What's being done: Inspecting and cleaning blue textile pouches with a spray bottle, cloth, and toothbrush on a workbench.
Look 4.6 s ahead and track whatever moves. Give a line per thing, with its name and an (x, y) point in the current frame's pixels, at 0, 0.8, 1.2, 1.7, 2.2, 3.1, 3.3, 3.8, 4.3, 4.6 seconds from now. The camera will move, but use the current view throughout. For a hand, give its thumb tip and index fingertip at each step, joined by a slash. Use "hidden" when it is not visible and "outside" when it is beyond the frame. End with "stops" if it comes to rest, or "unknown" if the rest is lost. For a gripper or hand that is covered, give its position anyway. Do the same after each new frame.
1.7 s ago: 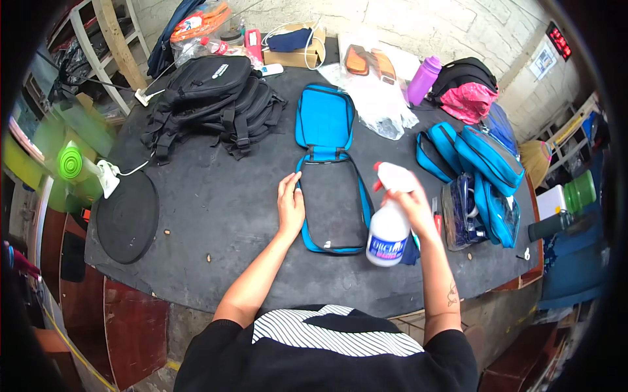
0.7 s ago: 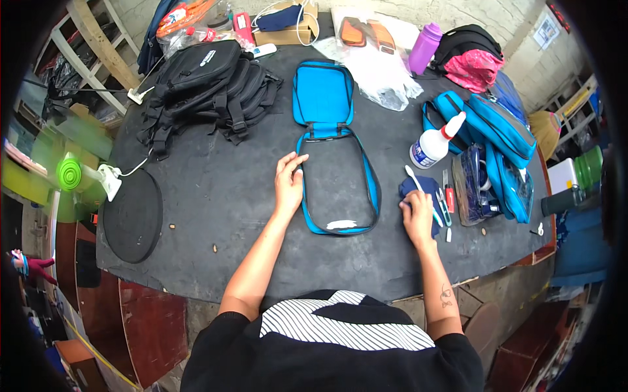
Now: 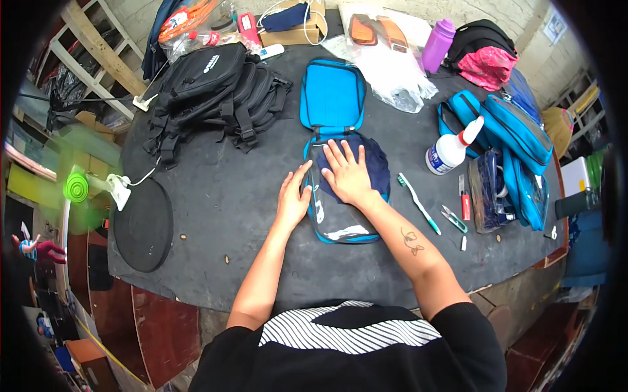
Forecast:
blue zip pouch with clear window: (338, 149) (333, 154) (337, 153) (341, 153) (352, 169) (329, 177) stops
navy blue cloth: (365, 169) (355, 207) (356, 178) (359, 192) (382, 240) (350, 152) (348, 184) (360, 182) (347, 184) (347, 155)
left hand: (308, 188)/(310, 163) (303, 190)/(301, 166) (305, 188)/(303, 166) (308, 185)/(305, 164) (295, 184)/(311, 178) (297, 172)/(297, 183) (291, 177)/(294, 186) (289, 179)/(294, 187) (290, 177)/(294, 186) (296, 172)/(299, 181)
right hand: (326, 171)/(327, 146) (322, 224)/(315, 199) (326, 175)/(341, 152) (320, 196)/(332, 170) (379, 253)/(371, 230) (318, 163)/(318, 142) (318, 195)/(320, 175) (329, 180)/(351, 159) (317, 191)/(318, 168) (316, 158)/(314, 138)

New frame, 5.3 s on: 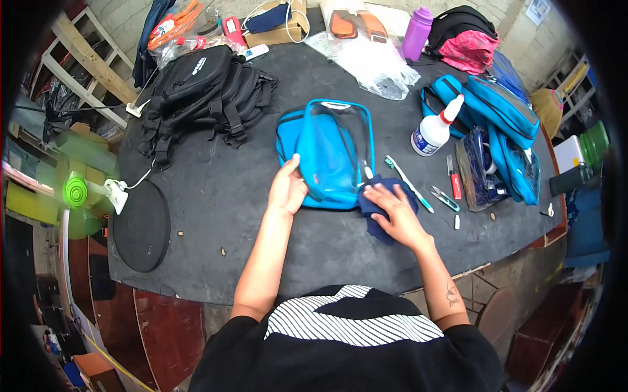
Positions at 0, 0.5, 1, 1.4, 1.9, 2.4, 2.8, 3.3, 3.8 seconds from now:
blue zip pouch with clear window: (328, 155) (331, 128) (301, 147) (331, 135) (330, 156) (357, 143) (344, 156) (350, 131) (327, 164)
navy blue cloth: (388, 207) (410, 215) stops
left hand: (297, 155)/(303, 156) (300, 130)/(316, 115) (346, 166)/(334, 122) (326, 153)/(335, 104) (319, 161)/(333, 118) (293, 194)/(296, 185) (322, 159)/(314, 138) (311, 129)/(313, 116) (304, 127)/(295, 105)
right hand: (375, 218)/(367, 194) (379, 143)/(381, 135) (390, 160)/(398, 154) (409, 146)/(409, 128) (362, 103)/(363, 108) (406, 93)/(406, 103) (377, 101)/(379, 109) (303, 191)/(317, 188) (317, 86)/(336, 90)

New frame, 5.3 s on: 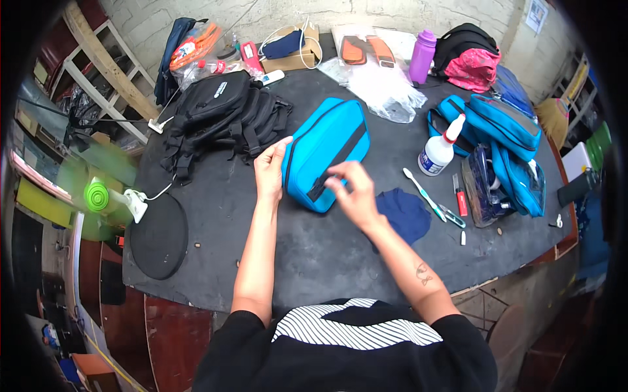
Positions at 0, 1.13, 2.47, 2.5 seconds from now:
left hand: (282, 143)/(290, 139) (296, 146)/(301, 140) stops
right hand: (330, 182)/(333, 171) (341, 200)/(344, 188) (342, 197)/(344, 195) (344, 200)/(346, 197)

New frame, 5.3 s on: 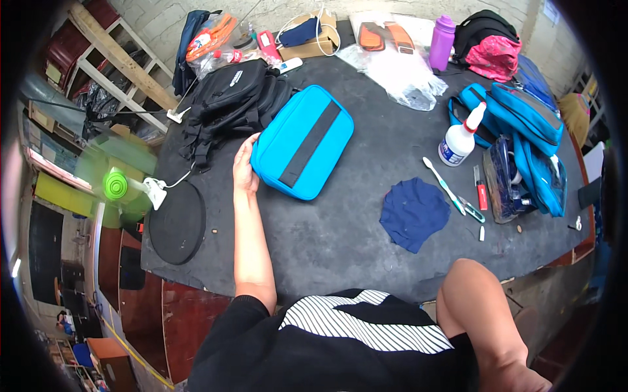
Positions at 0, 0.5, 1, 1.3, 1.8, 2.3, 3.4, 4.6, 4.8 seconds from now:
blue zip pouch with clear window: (303, 143) (318, 139) (315, 139) (317, 139) (311, 140) (322, 142) (346, 128) (350, 114) (348, 110)
left hand: (247, 140)/(260, 134) (289, 133)/(297, 132) (276, 141)/(284, 139) (282, 139)/(290, 138) (280, 145)/(287, 143) (378, 177)/(364, 153) (329, 132)/(325, 121) (299, 121)/(293, 107) (294, 117)/(291, 100)

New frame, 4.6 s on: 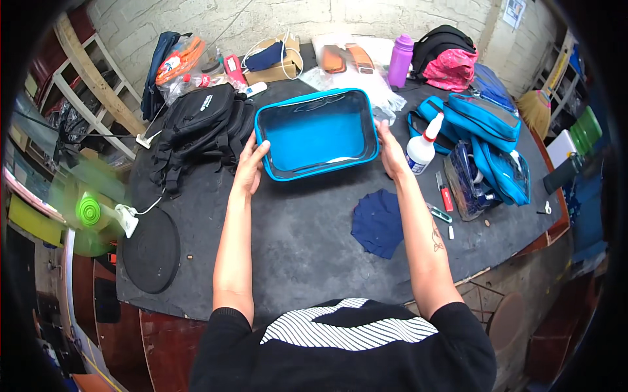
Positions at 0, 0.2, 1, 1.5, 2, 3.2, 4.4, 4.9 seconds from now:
blue zip pouch with clear window: (317, 134) (316, 130) (280, 160) (191, 246) stops
blue zip pouch with clear window: (483, 120) (483, 120) (483, 120) (485, 121) (444, 50) (347, 186) (332, 171) (331, 171)
white spray bottle with red collar: (421, 150) (421, 150) (421, 150) (421, 150) (421, 150) (421, 150) (415, 227) (422, 158)
left hand: (269, 143)/(262, 130) (265, 140)/(260, 123) (229, 177)/(216, 158) (152, 263)/(145, 266) (252, 177)/(252, 166) (337, 230)/(349, 223) (313, 173)/(305, 161) (304, 167)/(306, 159)
right hand: (382, 121)/(366, 116) (376, 126)/(371, 112) (372, 134)/(363, 127) (512, 124)/(530, 136) (468, 84)/(497, 88) (420, 157)/(453, 143) (403, 205)/(406, 189) (420, 163)/(441, 149)

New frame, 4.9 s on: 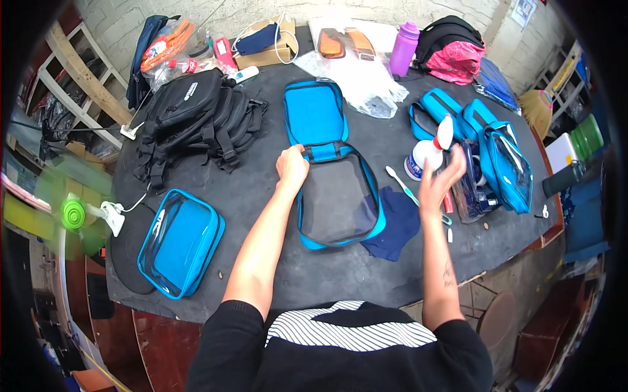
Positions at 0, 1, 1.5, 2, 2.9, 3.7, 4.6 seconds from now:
blue zip pouch with clear window: (329, 163) (334, 170) (335, 171) (337, 170) (349, 182) (317, 179) (319, 179)
navy blue cloth: (391, 222) (352, 233) (346, 222) (348, 193) (469, 119) (338, 184) (348, 150)
left hand: (301, 159)/(303, 150) (311, 166)/(310, 157) (313, 169)/(313, 162) (314, 168)/(313, 160) (309, 190)/(307, 198) (295, 191)/(296, 197) (293, 191)/(294, 198)
right hand: (426, 162)/(450, 150) (335, 254)/(329, 231) (327, 232)/(338, 203) (326, 197)/(338, 171) (439, 125)/(446, 116) (314, 190)/(315, 177) (321, 158)/(337, 136)

